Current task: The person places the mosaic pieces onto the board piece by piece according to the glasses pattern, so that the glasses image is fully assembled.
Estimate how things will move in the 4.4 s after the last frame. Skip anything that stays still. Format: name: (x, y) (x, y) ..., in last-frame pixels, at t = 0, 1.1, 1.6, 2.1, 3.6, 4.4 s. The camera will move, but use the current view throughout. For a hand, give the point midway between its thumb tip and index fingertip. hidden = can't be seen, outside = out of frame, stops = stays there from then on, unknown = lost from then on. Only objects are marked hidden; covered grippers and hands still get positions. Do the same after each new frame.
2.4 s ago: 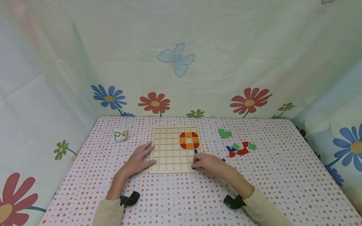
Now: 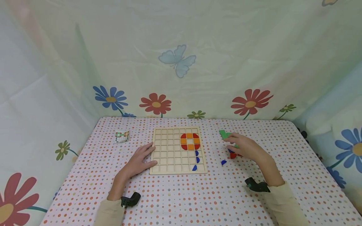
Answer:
green square tile: (228, 134) (229, 135) (230, 135) (231, 131) (177, 141) (177, 142)
right hand: (234, 145) (237, 138) (237, 138) (237, 133) (184, 143) (184, 143)

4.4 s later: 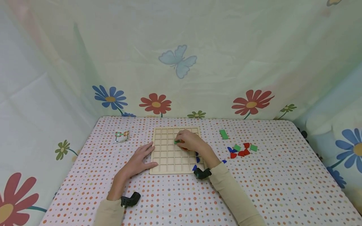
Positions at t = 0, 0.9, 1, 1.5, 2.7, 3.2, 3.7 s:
red quarter-circle tile: (234, 156) (234, 156) (234, 156) (234, 156) (232, 155) (231, 155) (218, 145)
right hand: (184, 143) (215, 134) (218, 137) (236, 152) (238, 157) (237, 157) (223, 147)

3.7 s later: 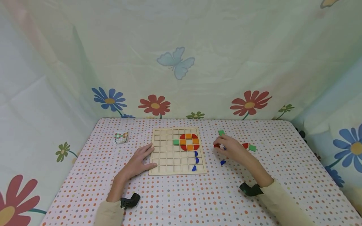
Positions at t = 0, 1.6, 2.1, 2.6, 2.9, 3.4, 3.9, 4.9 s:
red quarter-circle tile: (217, 146) (169, 136) stops
right hand: (222, 148) (176, 139) (175, 140) (173, 142) (172, 141) (190, 149) (216, 137) (232, 139)

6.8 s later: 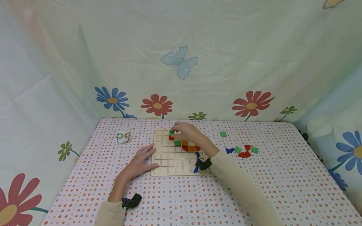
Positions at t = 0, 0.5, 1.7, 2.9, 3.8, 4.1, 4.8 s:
green square tile: (171, 133) (165, 137) stops
red quarter-circle tile: (248, 148) (248, 148) (248, 148) hidden (247, 146) (248, 146) (214, 136)
right hand: (179, 136) (172, 139) (180, 137) (249, 143) (254, 147) (254, 148) (220, 136)

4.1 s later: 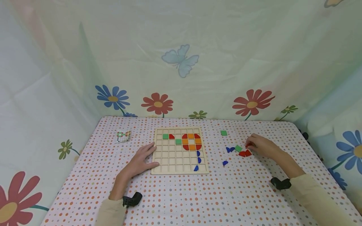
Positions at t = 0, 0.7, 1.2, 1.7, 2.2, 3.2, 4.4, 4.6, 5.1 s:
red quarter-circle tile: (248, 145) (215, 135) (186, 131) (166, 132) (160, 135) stops
right hand: (255, 147) (221, 135) (193, 132) (174, 132) (168, 135) (169, 137) (207, 154) (212, 150) (229, 134)

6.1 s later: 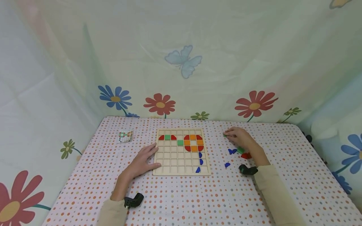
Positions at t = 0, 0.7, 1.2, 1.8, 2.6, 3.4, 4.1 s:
green square tile: (225, 134) (198, 126) (167, 136) (162, 141) stops
right hand: (233, 136) (206, 128) (173, 139) (168, 144) stops

